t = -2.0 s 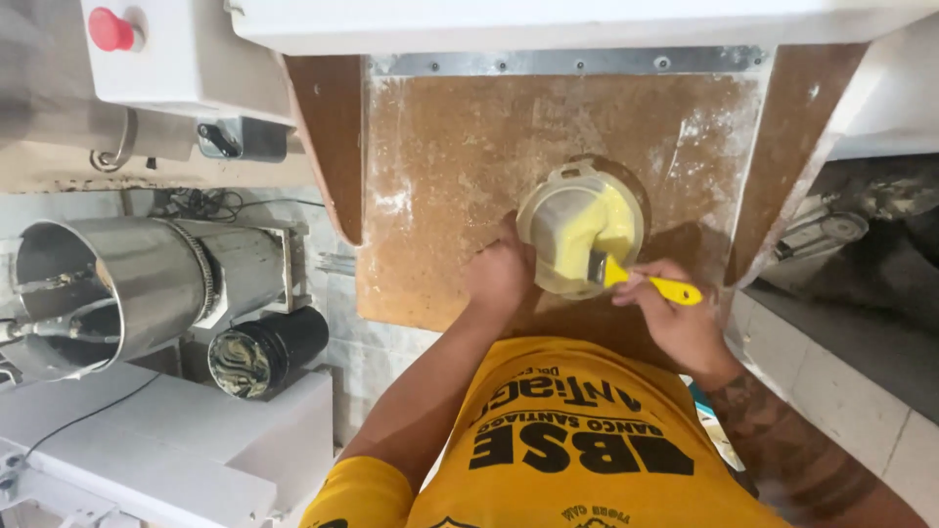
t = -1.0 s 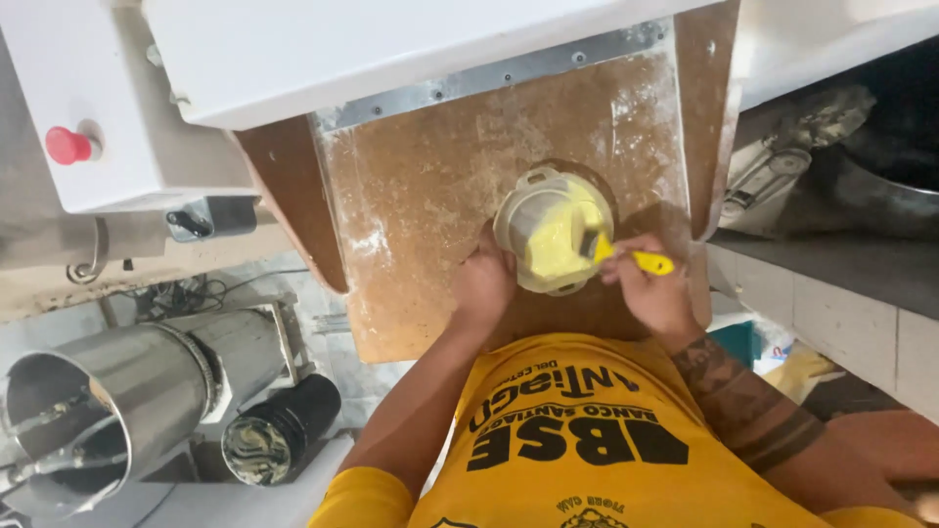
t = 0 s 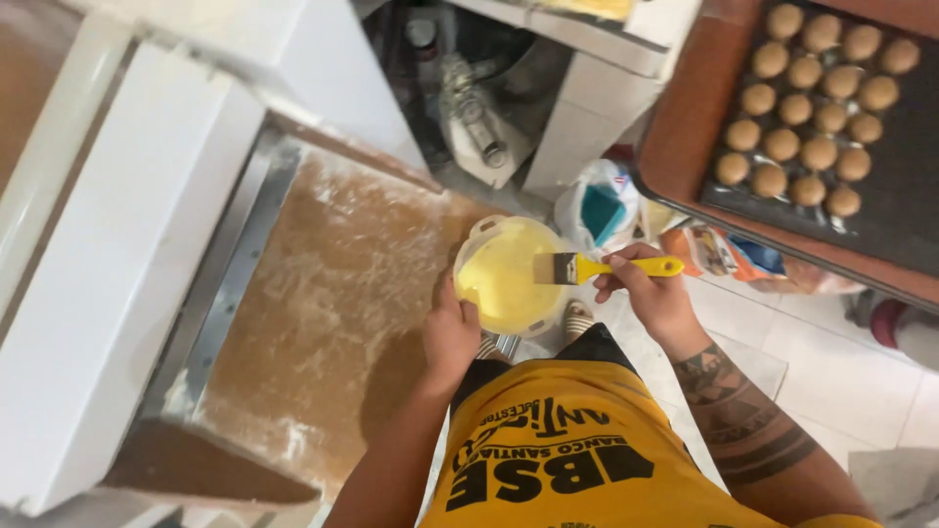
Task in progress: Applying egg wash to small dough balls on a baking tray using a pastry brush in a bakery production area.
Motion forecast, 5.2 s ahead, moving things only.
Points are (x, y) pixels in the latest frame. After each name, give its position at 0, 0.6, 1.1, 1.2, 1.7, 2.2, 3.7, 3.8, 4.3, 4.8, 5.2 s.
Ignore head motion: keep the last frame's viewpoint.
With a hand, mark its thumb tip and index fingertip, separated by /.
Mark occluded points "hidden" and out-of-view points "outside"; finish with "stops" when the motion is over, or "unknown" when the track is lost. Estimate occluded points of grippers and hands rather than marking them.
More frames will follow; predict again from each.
translucent plastic egg wash container: (511, 274) (722, 235) (722, 155) (715, 136) (700, 116) stops
yellow-handled pastry brush: (609, 268) (811, 252) (787, 187) (780, 167) (765, 102) (769, 89) outside (800, 104) outside (879, 23) (846, 177)
left hand: (468, 300)/(451, 270) (646, 259)/(633, 225) (663, 196)/(640, 171) (662, 182)/(638, 158) (656, 160)/(626, 152) (638, 186)/(612, 192) (627, 299)/(607, 306) (632, 302)/(611, 310) (641, 278)/(621, 285) (637, 286)/(615, 292) (638, 288)/(617, 295)
right hand: (615, 260)/(605, 259) (826, 245)/(803, 243) (812, 175)/(790, 177) (806, 162)/(784, 164) (783, 85)/(761, 95) (791, 69)/(767, 83) (840, 21)/(835, 20) (812, 112)/(795, 107) outside (851, 45)/(855, 36) (855, 174)/(841, 183)

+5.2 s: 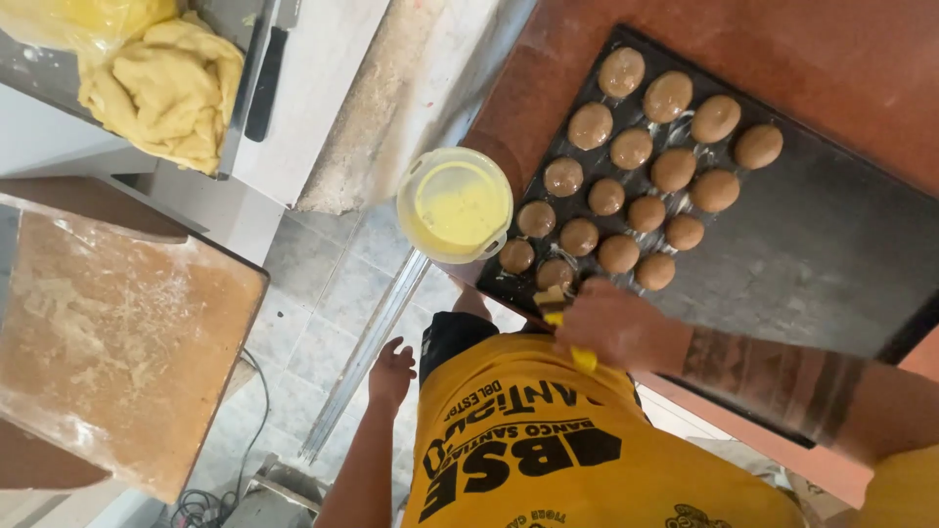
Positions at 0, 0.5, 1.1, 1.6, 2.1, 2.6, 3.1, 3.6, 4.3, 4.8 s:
yellow-handled pastry brush: (565, 330) (732, 80) (763, 102) (903, 152) (886, 189) (525, 184) (510, 193) (648, 298) (629, 291) (618, 354)
left hand: (407, 348)/(400, 341) (403, 359)/(401, 350) (401, 332)/(400, 322) (395, 354)/(395, 346) (391, 336)/(387, 325) (388, 343)/(383, 335) (381, 370)/(376, 359) (379, 338)/(374, 328) (403, 345)/(396, 335) (403, 347)/(396, 338)
right hand: (566, 335)/(565, 331) (770, 55)/(763, 67) (775, 81)/(771, 85) (898, 129)/(915, 147) (891, 163)/(872, 182) (529, 173)/(528, 169) (509, 186)/(507, 186) (657, 283)/(647, 281) (635, 299)/(631, 286) (627, 362)/(619, 348)

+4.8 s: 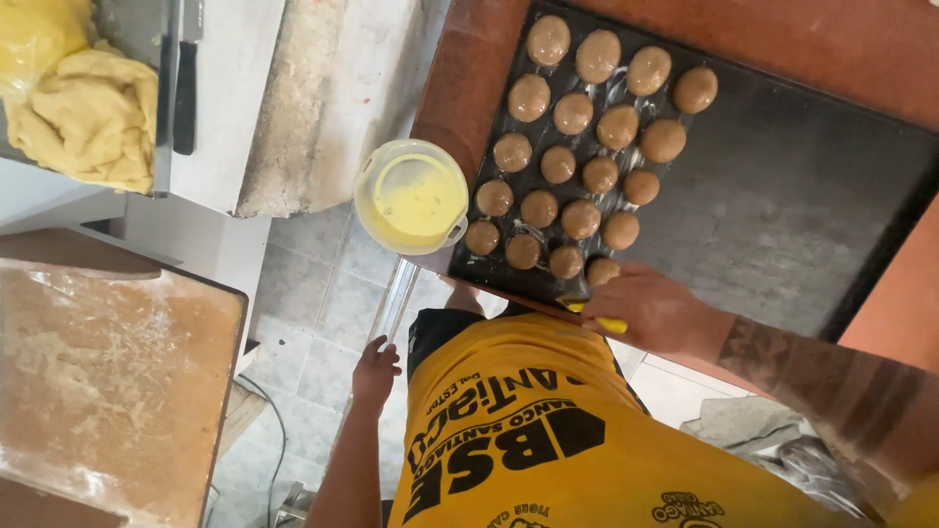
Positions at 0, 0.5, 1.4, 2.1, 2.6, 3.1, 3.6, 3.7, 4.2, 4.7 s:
yellow-handled pastry brush: (590, 312) (650, 219) (639, 337) (643, 332) (705, 84) (663, 208) (678, 180) (685, 124) (567, 233) (527, 307)
left hand: (391, 347)/(384, 340) (393, 344)/(391, 336) (404, 348)/(395, 341) (412, 342)/(402, 336) (415, 340)/(407, 331) (420, 338)/(413, 329) (419, 340)/(414, 331) (418, 339)/(414, 329) (406, 359)/(399, 352) (393, 359)/(390, 353)
right hand: (599, 318)/(591, 307) (673, 227)/(648, 223) (646, 344)/(636, 337) (651, 336)/(641, 329) (696, 87)/(706, 97) (671, 204)/(661, 206) (673, 173)/(681, 177) (664, 133)/(675, 134) (569, 249)/(564, 235) (534, 309)/(526, 302)

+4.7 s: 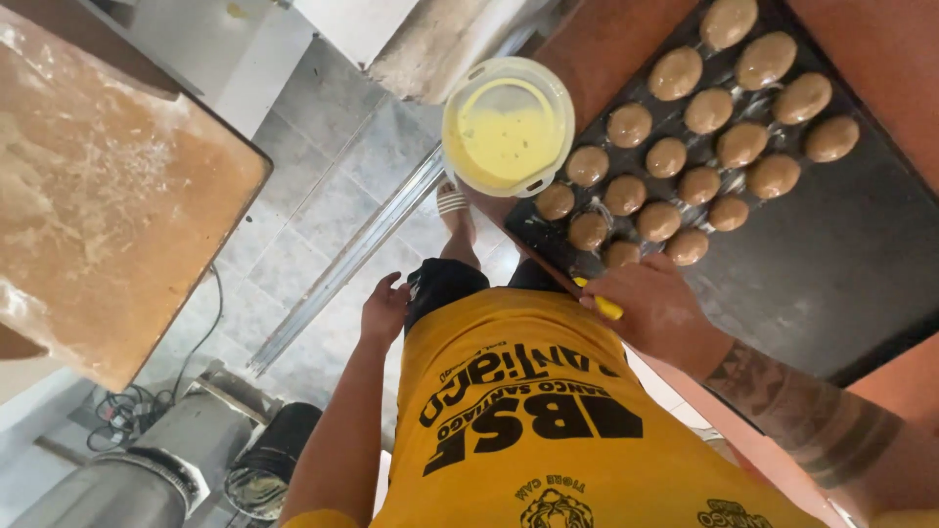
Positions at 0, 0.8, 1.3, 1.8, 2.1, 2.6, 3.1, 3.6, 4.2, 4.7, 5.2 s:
yellow-handled pastry brush: (588, 292) (655, 177) (693, 111) (647, 135) (698, 103) (753, 60) (746, 65) (779, 42) (828, 43) (822, 12) outside
right hand: (595, 297)/(590, 286) (639, 179)/(639, 181) (689, 100)/(678, 120) (655, 118)/(672, 164) (699, 91)/(713, 134) (749, 49)/(741, 62) (745, 55)/(762, 83) (794, 14)/(791, 55) (851, 22)/(835, 69) outside/(826, 29) outside

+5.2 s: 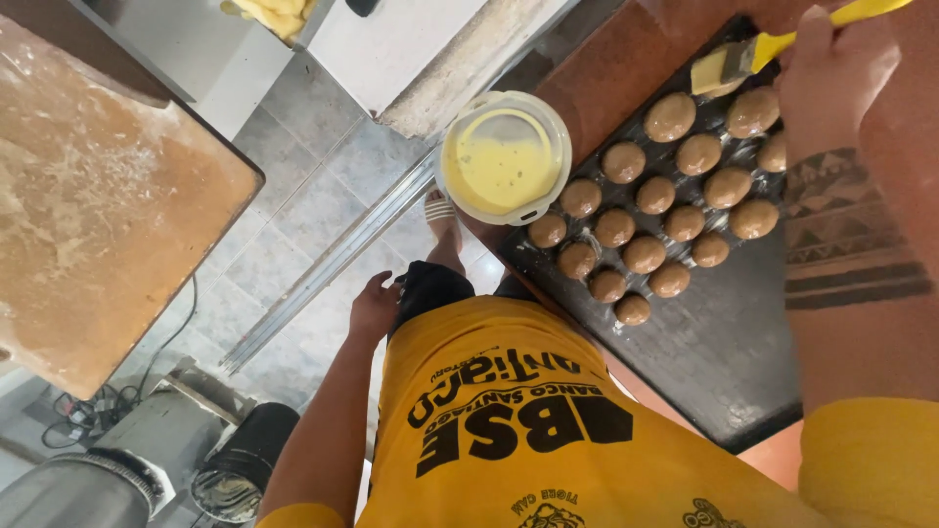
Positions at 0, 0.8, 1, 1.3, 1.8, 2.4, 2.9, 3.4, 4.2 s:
yellow-handled pastry brush: (795, 38) (782, 91) (856, 108) (845, 85) (873, 89) (646, 217) (763, 158) (558, 317) (585, 327)
left hand: (394, 284)/(390, 275) (394, 283)/(389, 271) (395, 281)/(392, 270) (403, 280)/(398, 269) (399, 293)/(395, 279) (407, 295)/(396, 281) (399, 298)/(389, 284) (382, 283)/(374, 269) (349, 260)/(344, 245)
right hand: (828, 4)/(814, 47) (798, 79)/(786, 90) (876, 95)/(841, 131) (873, 82)/(853, 94) (914, 84)/(897, 88) (637, 232)/(642, 217) (751, 156)/(746, 149) (559, 326)/(556, 307) (580, 331)/(583, 324)

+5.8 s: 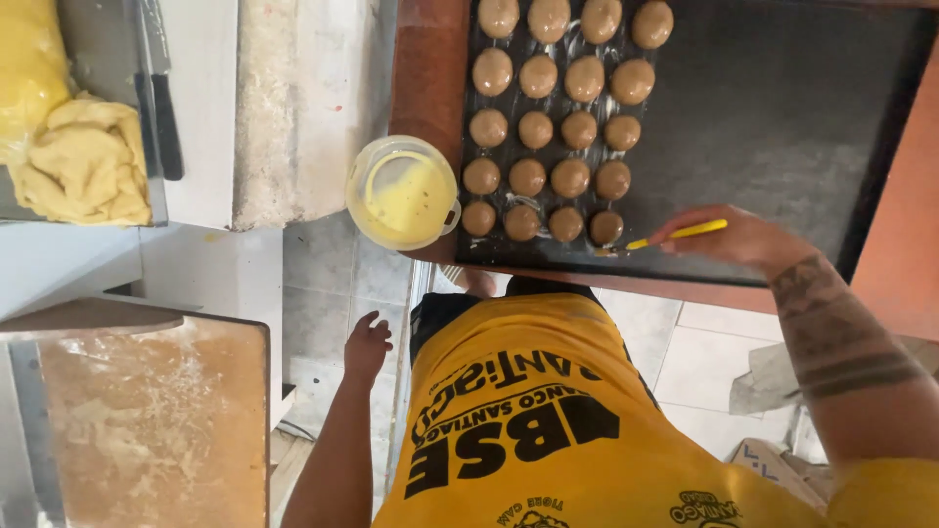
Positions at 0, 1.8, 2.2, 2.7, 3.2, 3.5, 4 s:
yellow-handled pastry brush: (660, 238) hidden hidden hidden hidden (497, 192) (607, 133)
left hand: (382, 323)/(380, 314) (455, 376)/(441, 371) (460, 406)/(447, 401) (459, 401)/(446, 396) (459, 397)/(449, 393) (453, 386)/(446, 380) (419, 238)/(388, 243)

